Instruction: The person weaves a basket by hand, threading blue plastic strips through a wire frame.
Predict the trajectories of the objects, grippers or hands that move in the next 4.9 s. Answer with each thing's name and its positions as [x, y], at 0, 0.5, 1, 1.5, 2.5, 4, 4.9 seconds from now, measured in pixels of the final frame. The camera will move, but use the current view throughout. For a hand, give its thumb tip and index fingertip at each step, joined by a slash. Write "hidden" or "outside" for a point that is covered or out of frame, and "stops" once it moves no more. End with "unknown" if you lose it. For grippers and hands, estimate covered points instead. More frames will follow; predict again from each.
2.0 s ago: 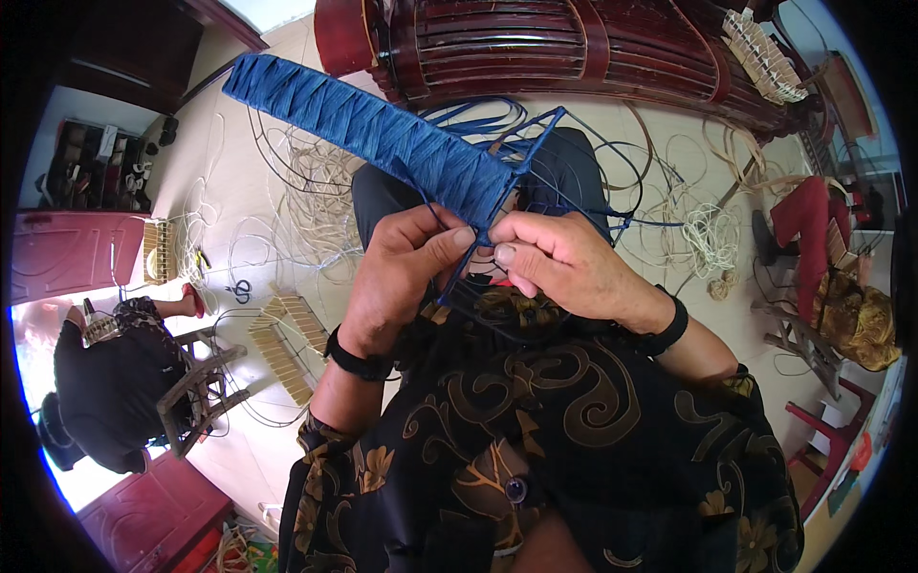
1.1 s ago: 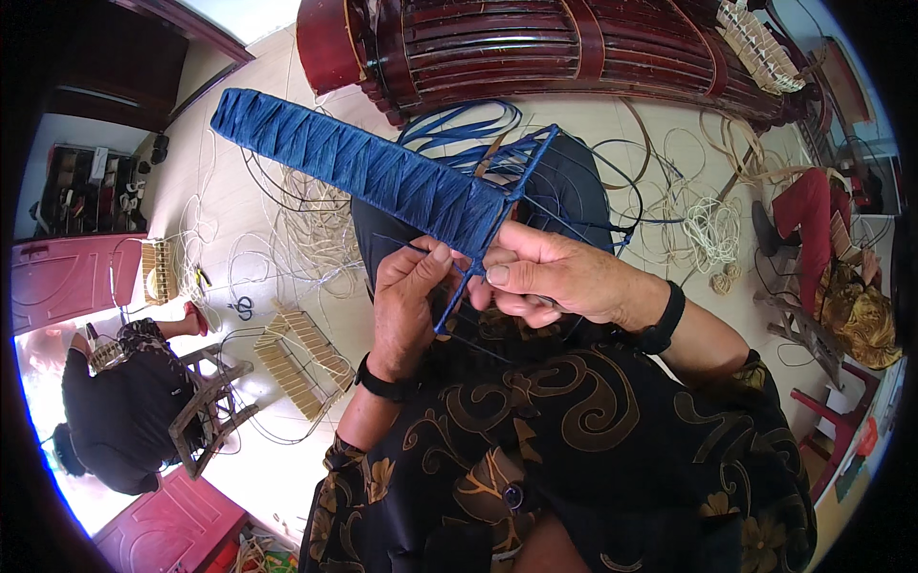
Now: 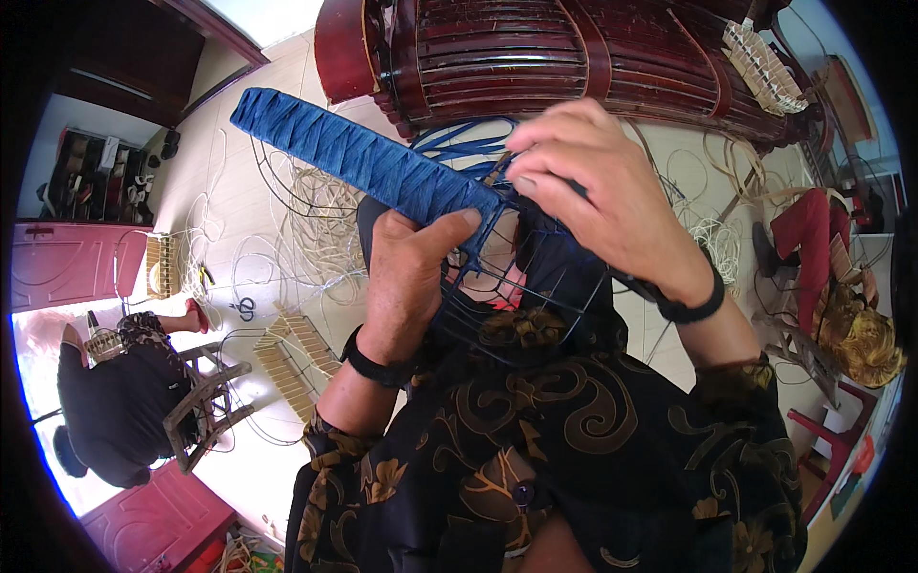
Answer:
wire basket frame with blue wrapped handle: [491, 229] [492, 226] [500, 233] [491, 232] [497, 210] [493, 225] [466, 203]
thin blue plastic strip: hidden hidden hidden hidden hidden [557, 211] [537, 179]
left hand: [471, 213]/[480, 190] [490, 231]/[492, 208] [498, 245]/[493, 254] [472, 220]/[482, 215] [381, 235]/[383, 225] [340, 248]/[340, 245] [301, 240]/[302, 226]
right hand: [529, 185]/[524, 177] [498, 206]/[508, 208] [513, 213]/[522, 212] [500, 196]/[509, 194] [611, 138]/[635, 161] [651, 185]/[646, 150] [618, 181]/[619, 157]

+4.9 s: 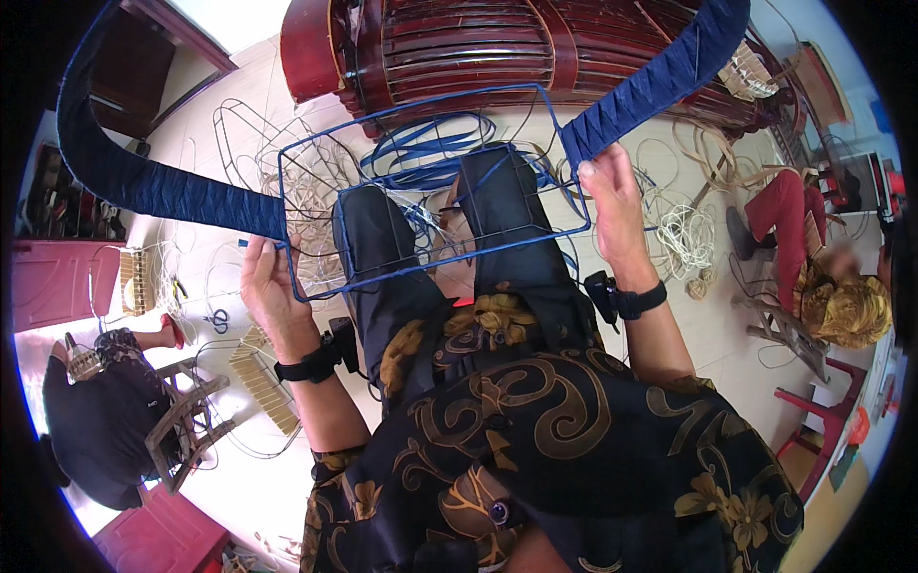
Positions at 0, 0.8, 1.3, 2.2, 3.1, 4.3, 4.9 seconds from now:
wire basket frame with blue wrapped handle: [430, 193] [413, 199] [419, 197] [423, 195] [431, 197] stops
left hand: [266, 244]/[267, 230] [282, 253]/[281, 236] [285, 248]/[293, 249] [289, 248]/[286, 255] [285, 249]/[279, 270] [335, 281]/[340, 266] [335, 282]/[338, 268]
right hand: [585, 162]/[585, 139] [580, 166]/[568, 166] [582, 167]/[570, 167] [575, 168]/[560, 172] [573, 171]/[557, 177] [527, 147]/[523, 151] [518, 151]/[519, 155]

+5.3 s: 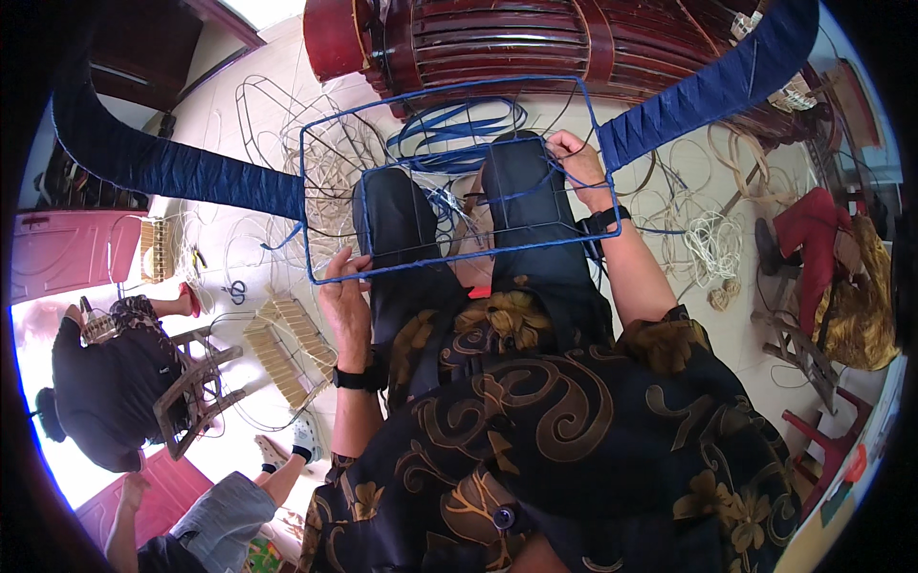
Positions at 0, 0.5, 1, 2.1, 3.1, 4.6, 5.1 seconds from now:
wire basket frame with blue wrapped handle: [456, 182] [451, 172] [402, 125] [435, 158] [384, 222] [371, 247] [384, 232]
thin blue plastic strip: [534, 183] [546, 168] [539, 182] [526, 258] [422, 247] stops
left hand: [352, 265]/[348, 247] [313, 252]/[314, 234] [285, 244]/[295, 226] [351, 246]/[355, 232] [404, 255]/[395, 254] [391, 277]/[366, 259] [397, 269]/[387, 259]
right hand: [545, 144]/[548, 152] [559, 133]/[548, 132] [597, 111]/[557, 119] [594, 230]/[567, 244] [438, 237]/[412, 207] [458, 260]/[437, 254] [451, 255]/[446, 246]

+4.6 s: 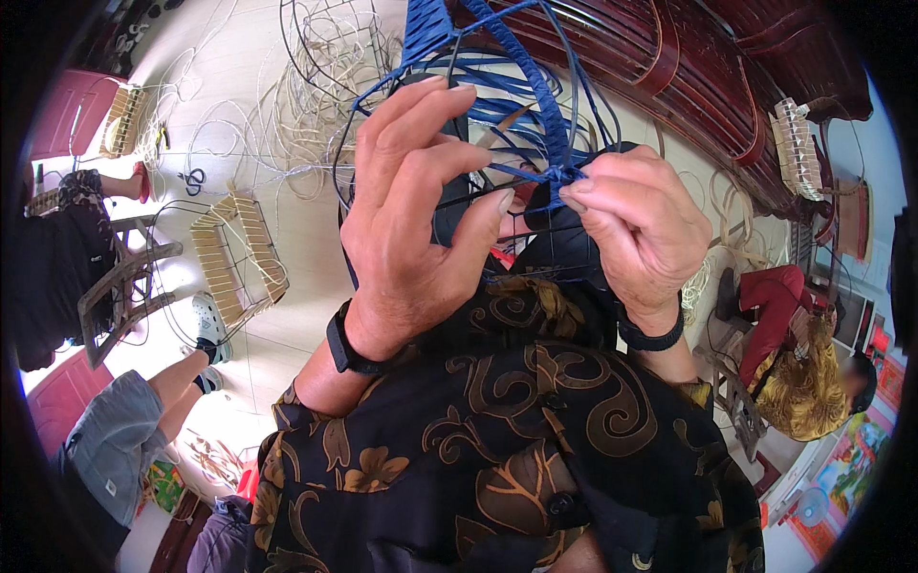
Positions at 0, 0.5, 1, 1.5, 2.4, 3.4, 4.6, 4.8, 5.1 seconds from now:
wire basket frame with blue wrapped handle: [480, 143] [512, 131] [531, 125] [533, 129] [522, 152] [554, 155] [563, 145] stops
thin blue plastic strip: [542, 176] [554, 174] [560, 171] [565, 164] [545, 270] [640, 336] [537, 177] stops
left hand: [480, 190]/[481, 153] [504, 182]/[510, 164] [525, 179]/[532, 159] [511, 173]/[524, 154] [500, 355]/[519, 343] [506, 163]/[528, 153] [488, 202]/[519, 172] [478, 191]/[506, 165] [491, 180]/[514, 161]
right hand: [574, 199]/[579, 183] [576, 191]/[591, 179] [585, 197]/[601, 182] [586, 189]/[592, 145] [570, 207]/[587, 181] [670, 264]/[662, 238] [539, 194]/[562, 175] stops

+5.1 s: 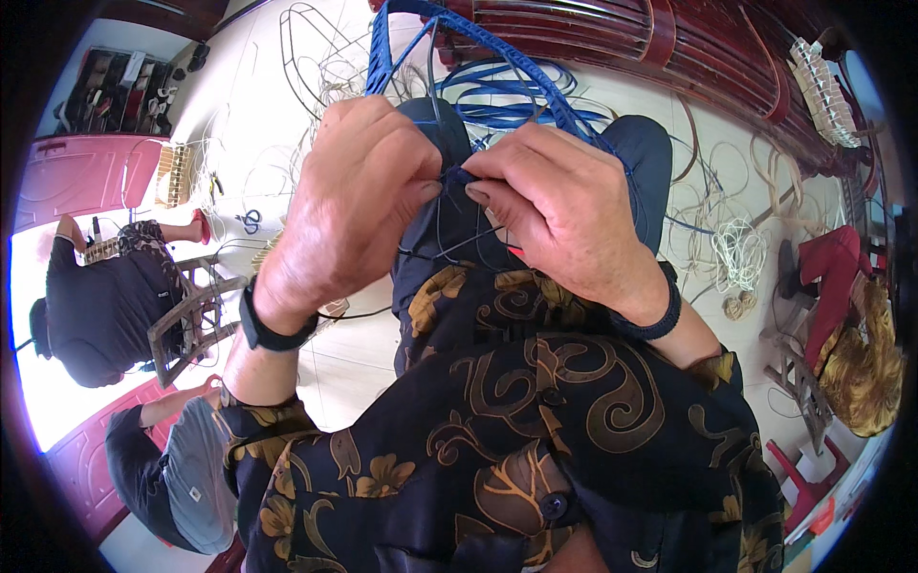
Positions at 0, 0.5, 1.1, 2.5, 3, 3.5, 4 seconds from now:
wire basket frame with blue wrapped handle: [473, 146] [462, 152] [452, 174] [436, 163] [435, 156] [436, 155] [440, 148]
thin blue plastic strip: [456, 178] [457, 176] [467, 170] [473, 168] [464, 167] [476, 161] [477, 170]
left hand: [424, 189]/[423, 171] [420, 185]/[426, 170] [427, 185]/[439, 168] [451, 166]/[449, 149] [429, 168]/[432, 165] [438, 177]/[435, 161] [431, 167]/[436, 158]
right hand: [473, 194]/[483, 169] [482, 195]/[501, 178] [465, 202]/[481, 202] [477, 196]/[488, 197] [482, 176]/[490, 168] [492, 183]/[499, 181] [498, 169]/[503, 167]

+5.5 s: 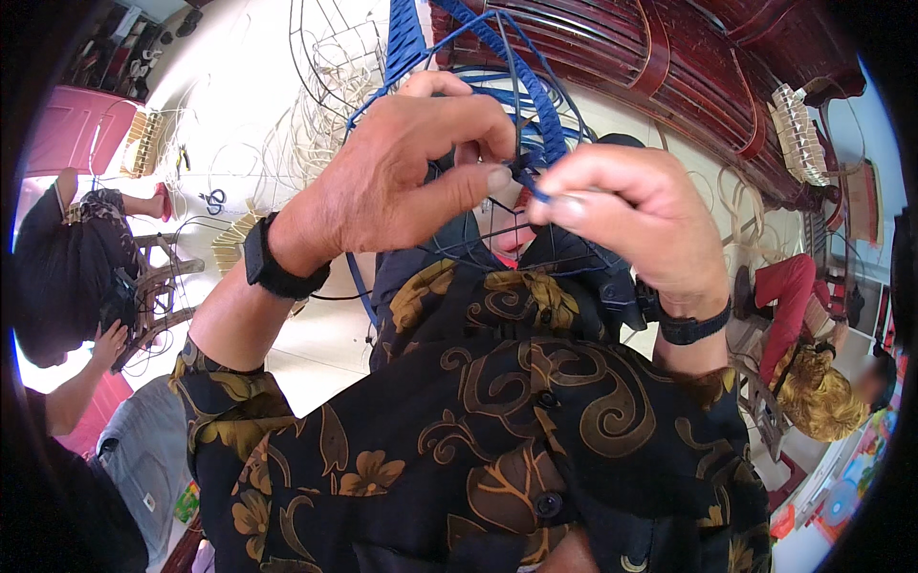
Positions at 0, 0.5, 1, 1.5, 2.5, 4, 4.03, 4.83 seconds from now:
wire basket frame with blue wrapped handle: [488, 143] [495, 148] [498, 144] [507, 145] [485, 141] [480, 139] stops
thin blue plastic strip: [534, 189] [627, 222] [613, 213] [525, 182] [510, 161] [492, 180] [489, 182] [484, 186]
left hand: [489, 179]/[488, 159] [494, 179]/[494, 166] [475, 180]/[469, 176] [489, 174]/[486, 176] [499, 176]/[494, 180] [467, 181]/[469, 175] [466, 182]/[467, 174] [453, 188]/[467, 178]
right hand: [570, 216]/[561, 222] [692, 360]/[663, 353] [774, 242]/[764, 210] [585, 203]/[610, 166] [529, 163]/[531, 161] [518, 143]/[522, 138] [514, 145]/[517, 139] [504, 144]/[489, 148]

